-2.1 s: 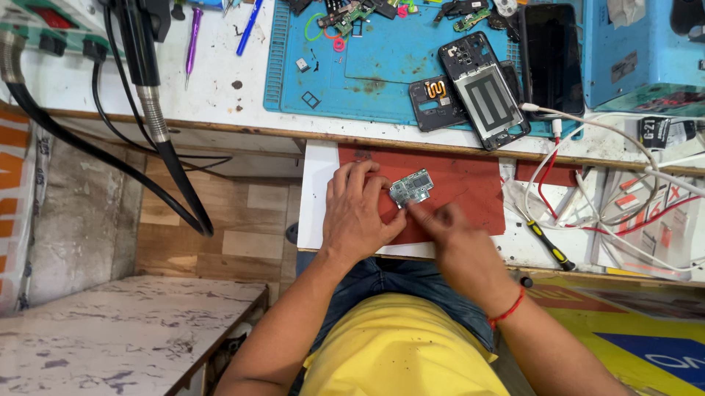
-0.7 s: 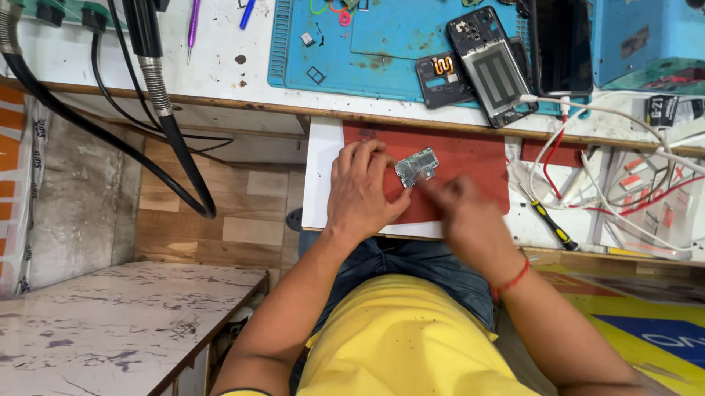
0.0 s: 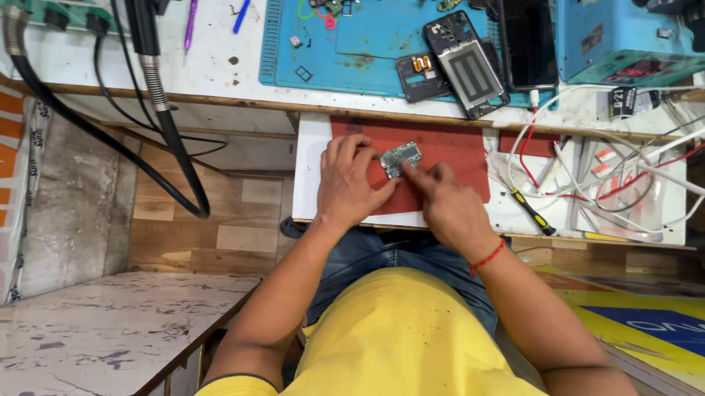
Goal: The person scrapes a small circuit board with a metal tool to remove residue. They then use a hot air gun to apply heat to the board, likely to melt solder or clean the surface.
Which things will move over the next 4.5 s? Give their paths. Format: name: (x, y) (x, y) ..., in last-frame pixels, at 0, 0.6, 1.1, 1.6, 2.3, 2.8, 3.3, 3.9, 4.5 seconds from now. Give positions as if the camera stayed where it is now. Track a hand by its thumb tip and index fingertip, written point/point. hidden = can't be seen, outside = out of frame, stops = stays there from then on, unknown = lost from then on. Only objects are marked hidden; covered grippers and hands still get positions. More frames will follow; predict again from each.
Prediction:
small metal scraping tool: (399, 162) (405, 157) (398, 172) (391, 166) (384, 172) (405, 163) (406, 156) (405, 149) (393, 165)

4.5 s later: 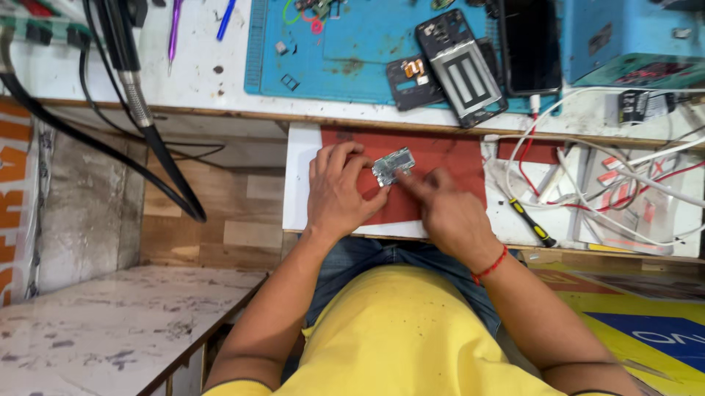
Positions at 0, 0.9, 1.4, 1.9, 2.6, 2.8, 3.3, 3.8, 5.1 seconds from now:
small metal scraping tool: (390, 169) (388, 177) (405, 167) (402, 166) (386, 169) (386, 170) (389, 168) (387, 172) (397, 157)

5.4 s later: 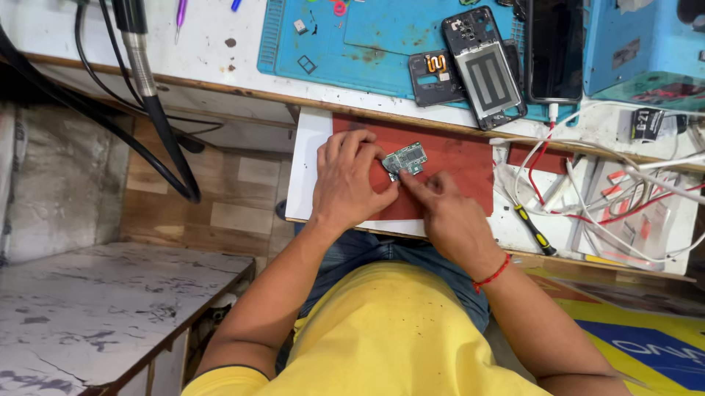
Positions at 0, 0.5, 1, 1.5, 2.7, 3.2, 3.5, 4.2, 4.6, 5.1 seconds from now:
small metal scraping tool: (395, 169) (409, 164) (424, 148) (413, 152) (416, 159) (412, 151) (395, 168) (406, 164) (413, 148) (412, 144)
right hand: (434, 201)/(403, 168) (445, 206)/(419, 168) (452, 195)/(435, 159) (442, 196)/(421, 165) (447, 195)/(423, 163) (447, 195)/(422, 160) (433, 201)/(403, 169) (437, 199)/(415, 170) (447, 192)/(424, 161) (443, 188)/(424, 158)

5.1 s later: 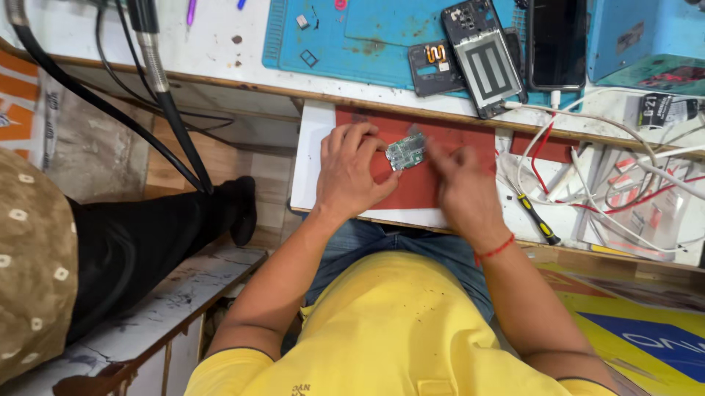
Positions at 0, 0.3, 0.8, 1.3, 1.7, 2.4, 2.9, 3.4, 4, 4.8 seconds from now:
small metal scraping tool: (418, 134) (420, 133) (417, 137) (396, 140) (409, 158) (409, 152) (418, 141) (413, 136) (412, 149) (400, 160)
right hand: (448, 178)/(429, 148) (449, 180)/(430, 147) (446, 183)/(427, 147) (432, 190)/(409, 153) (440, 186)/(412, 152) (444, 186)/(420, 152) (449, 185)/(431, 154) (445, 183)/(423, 143) (443, 190)/(421, 156) (437, 195)/(411, 163)

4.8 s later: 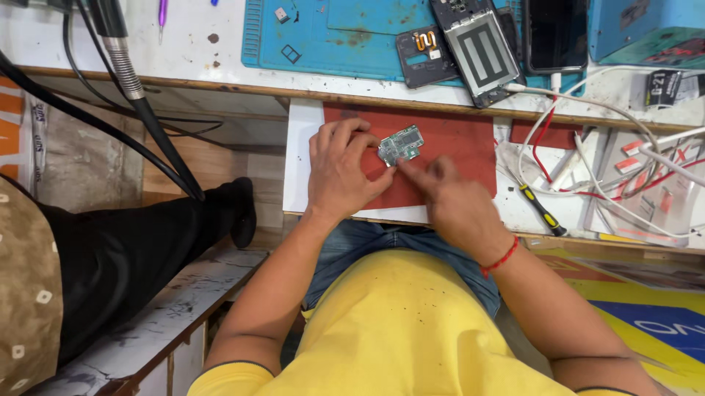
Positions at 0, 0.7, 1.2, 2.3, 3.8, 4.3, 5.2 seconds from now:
small metal scraping tool: (392, 156) (392, 155) (389, 157) (393, 153) (409, 127) (412, 128) (407, 146)
right hand: (433, 190)/(403, 159) (432, 186)/(402, 156) (427, 195)/(397, 159) (428, 194)/(404, 159) (449, 163)/(419, 130) (442, 176)/(422, 142) (444, 188)/(417, 151)

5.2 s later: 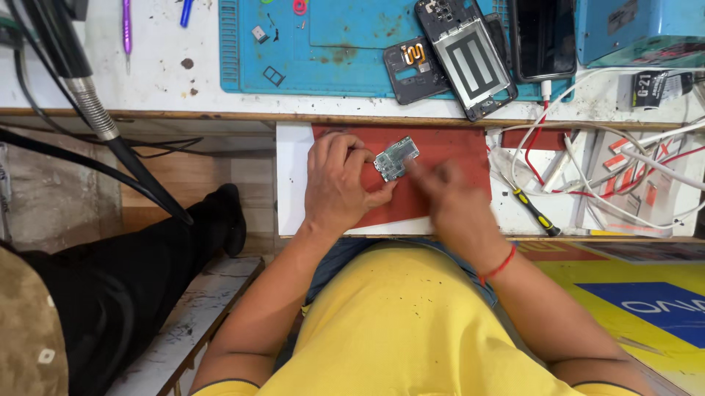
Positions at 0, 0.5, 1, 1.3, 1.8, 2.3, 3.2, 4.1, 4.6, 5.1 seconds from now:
small metal scraping tool: (401, 157) (408, 138) (400, 140) (402, 142) (399, 158) (400, 154) (413, 142) (404, 161) (410, 142) (411, 142)
right hand: (441, 198)/(412, 162) (440, 187)/(418, 150) (436, 190)/(413, 155) (441, 195)/(416, 159) (437, 196)/(412, 168) (442, 190)/(411, 162) (450, 191)/(426, 156) (438, 194)/(409, 163) (447, 186)/(420, 151) (445, 189)/(423, 156)

